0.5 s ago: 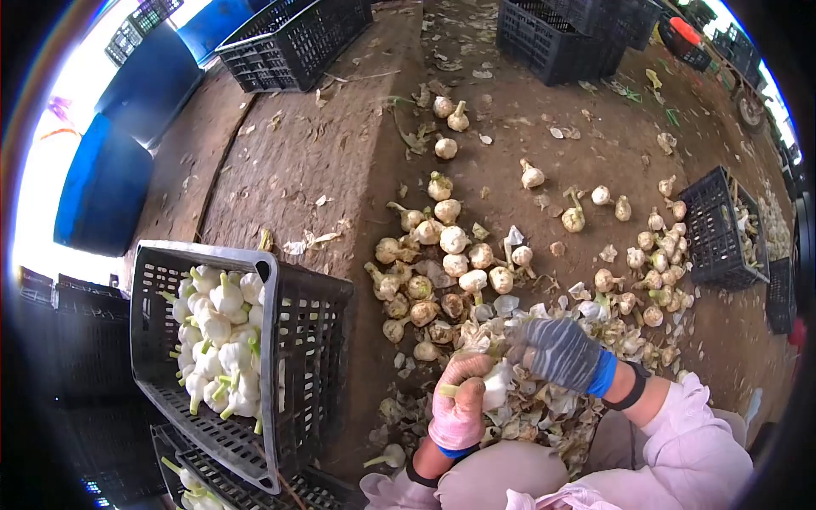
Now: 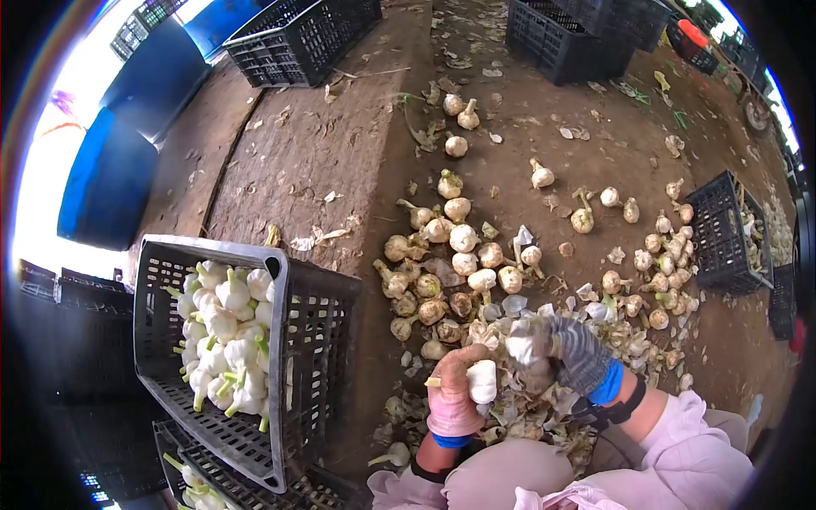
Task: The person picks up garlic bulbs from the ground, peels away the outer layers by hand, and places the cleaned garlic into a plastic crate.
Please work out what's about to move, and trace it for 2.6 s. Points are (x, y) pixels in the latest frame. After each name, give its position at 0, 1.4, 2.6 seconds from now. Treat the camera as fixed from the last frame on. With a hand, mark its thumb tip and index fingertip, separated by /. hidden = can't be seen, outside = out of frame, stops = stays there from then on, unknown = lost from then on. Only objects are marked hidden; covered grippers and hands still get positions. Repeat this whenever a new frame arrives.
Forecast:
white garlic bulb with stem: (481, 381) (508, 365) (521, 384)
left hand: (453, 363)/(483, 353) (539, 383)/(497, 335) (542, 409)/(516, 356)
right hand: (537, 351)/(527, 358) (531, 364)/(519, 357) (546, 388)/(535, 361)

